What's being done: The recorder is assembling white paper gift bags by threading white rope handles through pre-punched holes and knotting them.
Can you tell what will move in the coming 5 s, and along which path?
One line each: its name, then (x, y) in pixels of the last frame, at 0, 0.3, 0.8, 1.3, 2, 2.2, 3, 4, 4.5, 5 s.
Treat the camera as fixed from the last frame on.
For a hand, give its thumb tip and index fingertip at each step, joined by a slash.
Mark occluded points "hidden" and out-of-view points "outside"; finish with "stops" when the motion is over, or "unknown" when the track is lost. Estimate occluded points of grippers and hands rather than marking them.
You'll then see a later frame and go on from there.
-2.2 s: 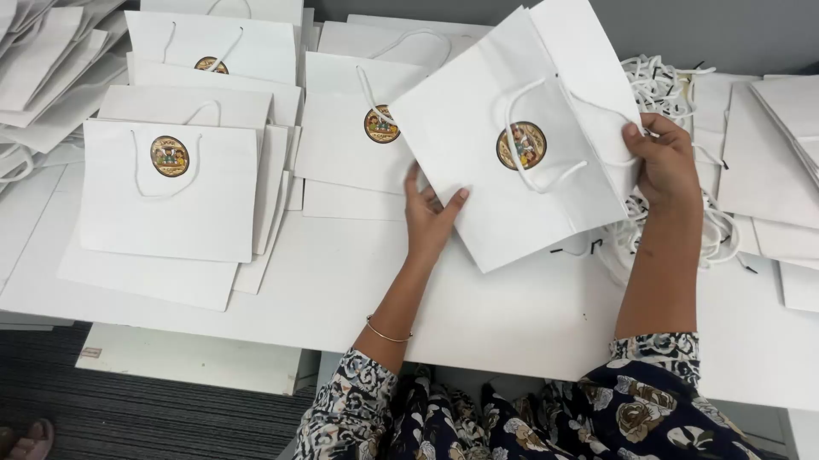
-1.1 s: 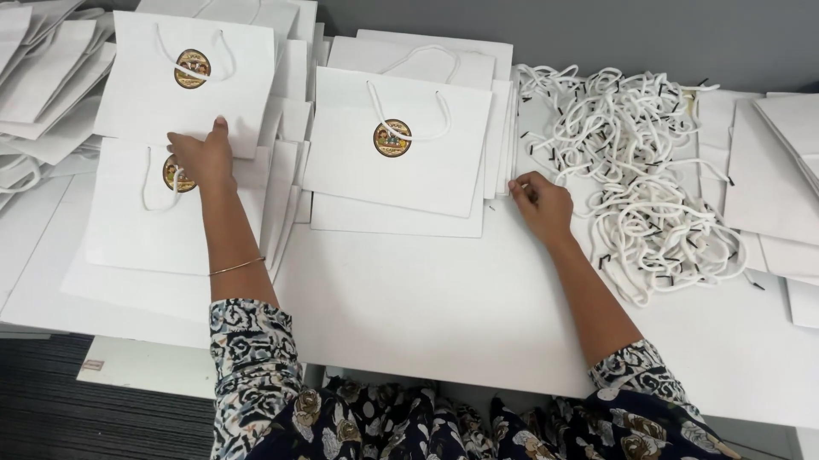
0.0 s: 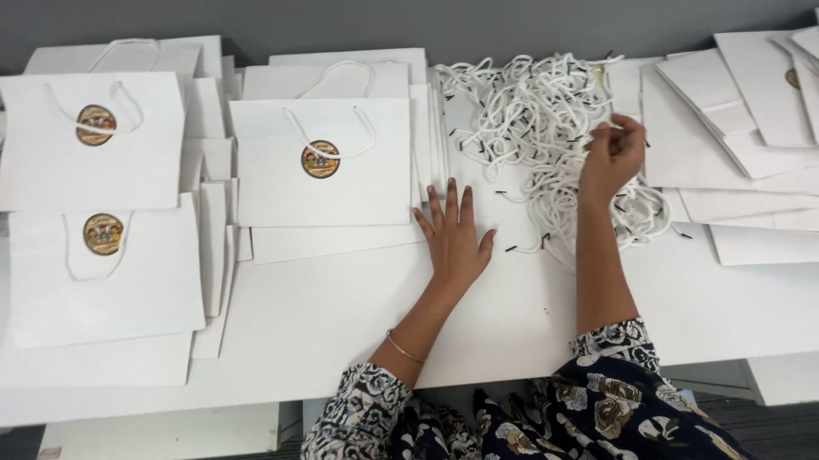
white paper gift bag with round logo: hidden outside outside outside outside (813, 109) (467, 258) (447, 273) stops
white rope handle with black tips: hidden hidden hidden hidden hidden hidden hidden (478, 147) (528, 229) (488, 277)
left hand: (495, 232)/(466, 189) (492, 234)/(469, 194) (488, 235)/(470, 198) (488, 233)/(471, 198) (487, 232)/(473, 201) (487, 232)/(472, 201) (434, 257)/(401, 216) (439, 270)/(406, 234) stops
right hand: (605, 124)/(612, 118) (785, 114)/(818, 96) outside (788, 138)/outside (812, 172)/outside (803, 182)/outside (515, 270)/(525, 232) (462, 137)/(468, 139) (522, 197)/(525, 200) (445, 233)/(447, 237)

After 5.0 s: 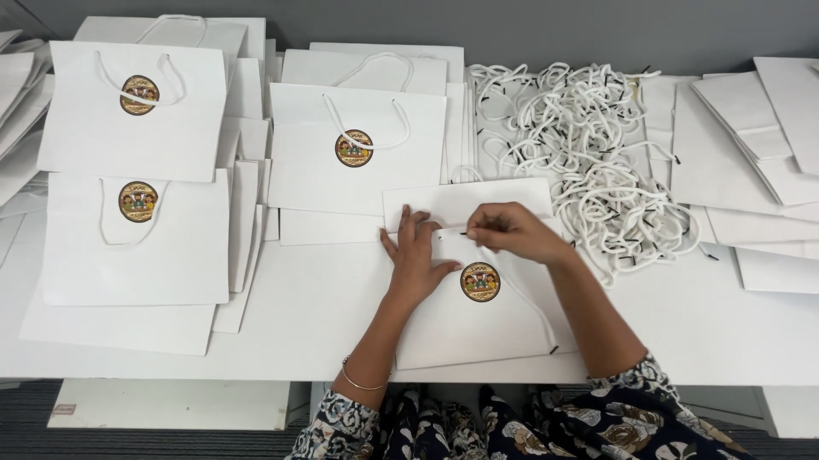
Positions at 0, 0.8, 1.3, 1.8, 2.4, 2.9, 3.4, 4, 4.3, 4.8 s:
white rope handle with black tips: (512, 284) (493, 287) (492, 290) (493, 291) (494, 292) (491, 294) (493, 295) (493, 282) (490, 223) (501, 278)
left hand: (463, 268)/(437, 231) (434, 253)/(437, 231) (434, 246)/(437, 239) (438, 246)/(435, 245) (437, 245)/(427, 248) (439, 248)/(431, 233) (433, 246)/(430, 233) (448, 258)/(451, 227) (450, 236)/(444, 261) (499, 319)/(474, 233)
right hand: (472, 236)/(473, 239) (439, 242)/(450, 243) (441, 246)/(446, 228) (442, 242)/(444, 227) (443, 243)/(444, 239) (452, 238)/(467, 235) (450, 270)/(458, 269) (462, 230)/(461, 243) (521, 183)/(524, 204) (527, 184)/(544, 195)

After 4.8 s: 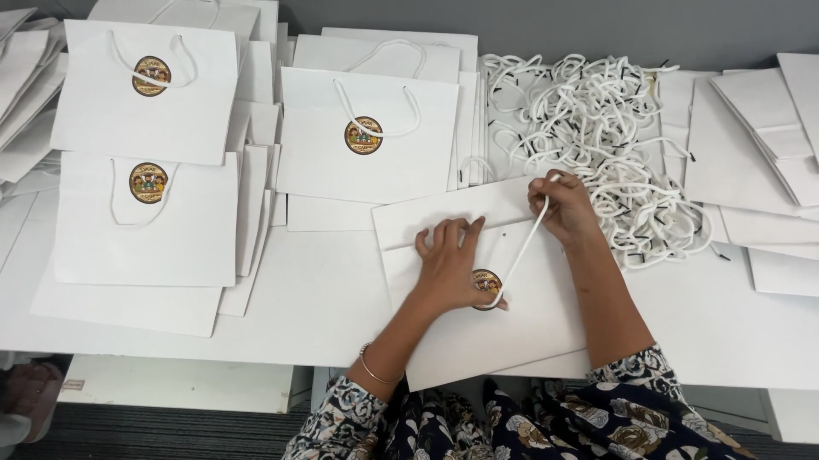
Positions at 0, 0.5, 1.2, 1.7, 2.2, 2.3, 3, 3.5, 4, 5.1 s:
white paper gift bag with round logo: (484, 279) (459, 260) (457, 254) (458, 256) (458, 256) (458, 257) (458, 255) (459, 255) (459, 253) (460, 235)
white rope handle with black tips: (508, 273) (489, 260) (484, 274) (478, 270) (478, 270) (478, 270) (478, 272) (474, 277) (484, 279) (472, 240)
left hand: (504, 314)/(483, 226) (487, 300)/(464, 208) (485, 289)/(471, 203) (473, 243)/(475, 232) (465, 240)/(473, 238) (463, 243)/(475, 239) (477, 238)/(483, 231) (471, 234)/(473, 231) (463, 230)/(462, 232) (432, 226)/(437, 215)
right hand: (539, 180)/(556, 191) (521, 194)/(521, 188) (484, 222)/(492, 218) (485, 231)/(495, 215) (485, 237)/(489, 226) (482, 242)/(485, 229) (488, 221)/(488, 207) (485, 228)/(503, 231) (491, 257)/(507, 260) (504, 225)/(502, 220)

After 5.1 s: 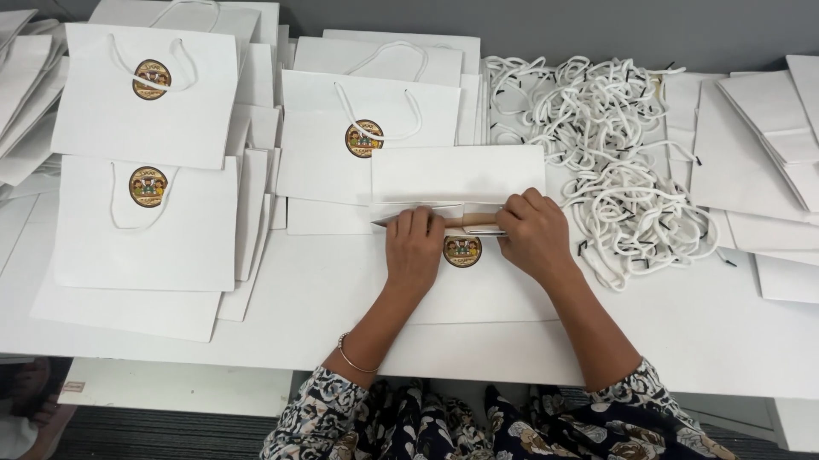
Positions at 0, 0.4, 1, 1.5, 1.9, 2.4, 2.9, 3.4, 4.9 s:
white paper gift bag with round logo: (462, 238) (462, 238) (459, 241) (464, 248) (464, 249) stops
white rope handle with black tips: hidden hidden hidden hidden (566, 168) (602, 164) (537, 179) (517, 174) (518, 179)
left hand: (434, 229)/(439, 218) (432, 227)/(435, 220) (425, 211)/(416, 226) (418, 231)/(412, 232) (417, 231)/(413, 235) (419, 231)/(414, 236) (419, 232)/(415, 236) (426, 234)/(419, 235) (429, 234)/(422, 227)
right hand: (506, 227)/(504, 223) (503, 229)/(501, 217) (495, 232)/(502, 217) (566, 173)/(569, 154) (569, 175)/(559, 166) (604, 156)/(619, 154) (511, 136)/(507, 147) (435, 195)/(443, 182) (441, 205)/(437, 189)

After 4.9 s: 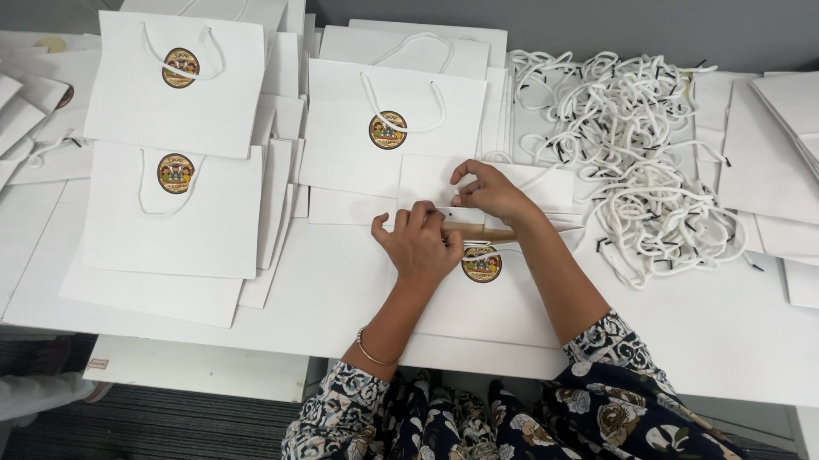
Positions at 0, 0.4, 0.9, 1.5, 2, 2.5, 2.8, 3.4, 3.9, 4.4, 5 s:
white rope handle with black tips: (537, 176) (536, 179) (534, 178) (536, 182) (537, 182) (539, 178) (536, 180) (526, 178) (511, 173) (512, 175) (491, 167)
right hand: (457, 201)/(454, 185) (455, 201)/(450, 192) (448, 202)/(447, 194) (452, 206)/(448, 196) (456, 210)/(449, 198) (459, 212)/(451, 200) (460, 209)/(450, 194) (459, 232)/(448, 209) (454, 226)/(451, 219) (456, 220)/(454, 211) (477, 160)/(475, 166)

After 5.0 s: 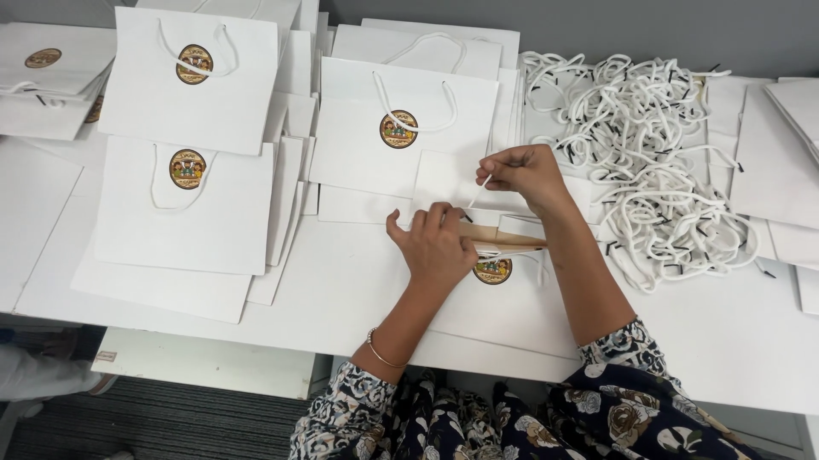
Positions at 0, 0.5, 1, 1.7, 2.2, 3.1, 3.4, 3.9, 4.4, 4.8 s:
white paper gift bag with round logo: (496, 253) (502, 249) (515, 258) (496, 248) stops
white rope handle with black tips: (499, 169) (539, 167) (559, 175) (528, 193) (529, 197) (524, 195) (520, 200) (511, 203) (524, 193) (568, 148)
left hand: (462, 236)/(457, 218) (487, 252)/(517, 225) (525, 295)/(530, 258) (495, 250)/(493, 249) (490, 247)/(491, 247) (488, 246)/(488, 244) (488, 246)/(488, 246) (487, 244)/(490, 242) (485, 244)/(489, 240) (486, 248)/(490, 246)
right hand: (486, 162)/(484, 168) (598, 126)/(594, 115) (624, 117)/(608, 151) (543, 205)/(532, 191) (538, 215)/(526, 201) (534, 217)/(520, 199) (540, 226)/(529, 215) (535, 226)/(527, 218) (532, 193)/(529, 178) (600, 139)/(620, 134)

